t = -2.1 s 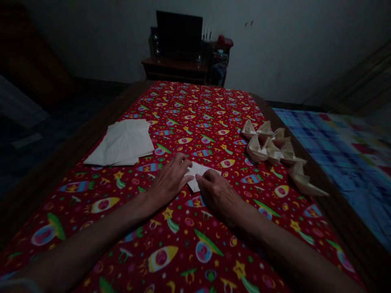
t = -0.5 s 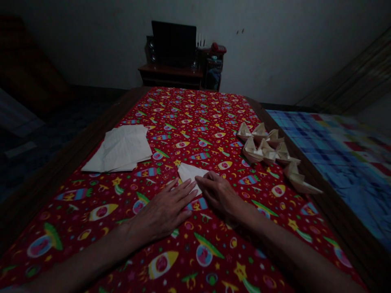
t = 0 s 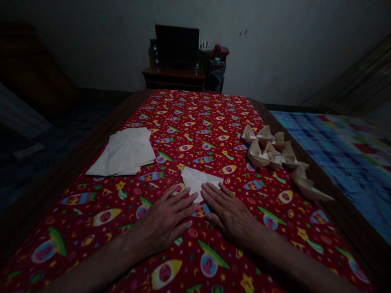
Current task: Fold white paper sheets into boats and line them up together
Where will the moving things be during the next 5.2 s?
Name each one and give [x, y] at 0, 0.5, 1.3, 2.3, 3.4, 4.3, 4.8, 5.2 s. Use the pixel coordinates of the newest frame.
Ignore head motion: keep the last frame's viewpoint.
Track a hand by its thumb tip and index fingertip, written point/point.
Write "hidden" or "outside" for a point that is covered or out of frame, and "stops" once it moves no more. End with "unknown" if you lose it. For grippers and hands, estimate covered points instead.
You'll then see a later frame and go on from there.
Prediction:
left hand: [190, 223]/[202, 206] [192, 207]/[202, 203] [191, 199]/[201, 195] [185, 199]/[196, 187] [192, 194]/[189, 196] [195, 187]/[188, 192] [195, 184]/[198, 176] [194, 181]/[204, 172]
right hand: [208, 216]/[200, 194] [215, 194]/[210, 187] [209, 185]/[211, 188] [214, 203]/[200, 191] [211, 195]/[208, 198] [207, 193]/[209, 192] [208, 191]/[210, 187] [208, 192]/[210, 187]

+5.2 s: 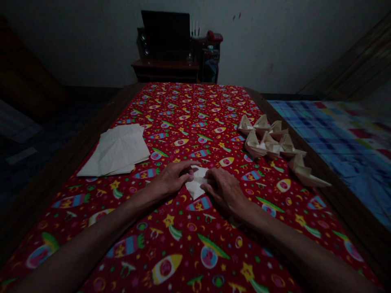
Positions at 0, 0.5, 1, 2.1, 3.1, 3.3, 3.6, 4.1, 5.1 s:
left hand: [191, 176]/[201, 166] [192, 177]/[199, 169] [194, 176]/[200, 167] [191, 189]/[189, 159] [195, 211]/[202, 186] [195, 211]/[201, 188] [195, 212]/[201, 190] [197, 181]/[201, 168] [190, 174]/[195, 176]
right hand: [206, 186]/[207, 181] [206, 186]/[207, 183] [203, 185]/[196, 181] [202, 186]/[199, 186] [204, 184]/[203, 180] [213, 183]/[210, 169] [214, 212]/[208, 190] [209, 180]/[216, 175] [211, 183]/[207, 182]

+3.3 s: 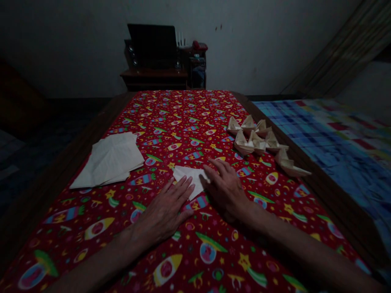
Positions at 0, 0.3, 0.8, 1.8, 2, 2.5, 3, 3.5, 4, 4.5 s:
left hand: [192, 211]/[197, 189] [192, 211]/[196, 190] [192, 182]/[195, 169] [185, 176]/[190, 177] [180, 183]/[188, 180] [194, 204]/[200, 184] [185, 179]/[184, 176] [186, 177]/[181, 176] [183, 181]/[187, 180] [184, 180]/[183, 185]
right hand: [207, 182]/[204, 169] [210, 210]/[203, 190] [204, 180]/[210, 175] [206, 182]/[202, 182] [209, 193]/[200, 185] [207, 203]/[198, 189] [204, 182]/[208, 177] [206, 182]/[208, 179] [207, 178]/[207, 180] [210, 178]/[210, 183]

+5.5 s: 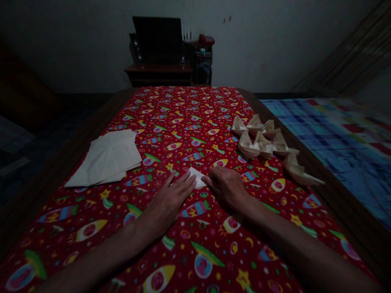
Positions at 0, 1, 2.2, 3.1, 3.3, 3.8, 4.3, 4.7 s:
folded white paper sheet: [195, 178] [186, 182] [187, 177] [188, 182] [190, 183] [190, 187] [192, 185] [190, 189]
left hand: [179, 196]/[199, 184] [168, 194]/[175, 183] unknown
right hand: [206, 178]/[213, 182] [196, 188]/[200, 189] [196, 177]/[196, 175] [200, 182]/[191, 172] [200, 183]/[193, 176] [202, 184]/[196, 176] [198, 182]/[198, 180] [201, 187]/[195, 182]

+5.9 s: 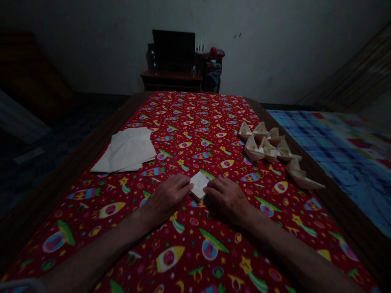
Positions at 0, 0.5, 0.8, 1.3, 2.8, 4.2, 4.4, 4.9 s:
folded white paper sheet: [199, 185] [199, 185] [199, 187] [199, 187] [199, 192] [198, 190] [199, 190] [201, 160]
left hand: [191, 192]/[194, 189] [188, 189]/[189, 190] [188, 182]/[188, 188] [186, 186]/[185, 188] [186, 196]/[201, 187] [186, 185]/[186, 184] [195, 182]/[187, 189] [200, 154]/[203, 163]
right hand: [208, 196]/[205, 194] [210, 191]/[210, 193] [209, 185]/[212, 189] [208, 183]/[213, 187] [210, 191]/[207, 189] [213, 193]/[209, 193] [213, 192]/[210, 192] [202, 167]/[197, 171]

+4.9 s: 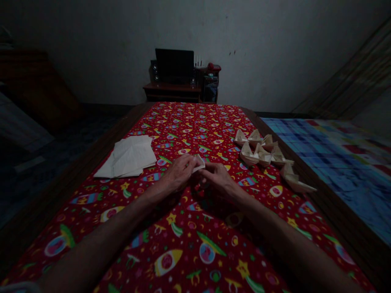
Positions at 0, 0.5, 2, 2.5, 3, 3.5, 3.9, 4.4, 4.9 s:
folded white paper sheet: [199, 165] [203, 173] [202, 173] [204, 171] stops
left hand: [197, 159]/[200, 168] [194, 171]/[202, 169] [194, 182]/[203, 173] [198, 175]/[203, 175] [198, 167]/[196, 171] [199, 166]/[194, 167] [208, 185]/[212, 170] [204, 183]/[209, 170] [194, 176]/[197, 167]
right hand: [199, 172]/[194, 176] [213, 174]/[212, 171] [207, 178]/[205, 180] [209, 178]/[207, 179] [212, 172]/[214, 179] [212, 173]/[215, 178] [212, 172]/[214, 177] [215, 181]/[212, 180] [215, 186]/[214, 185]

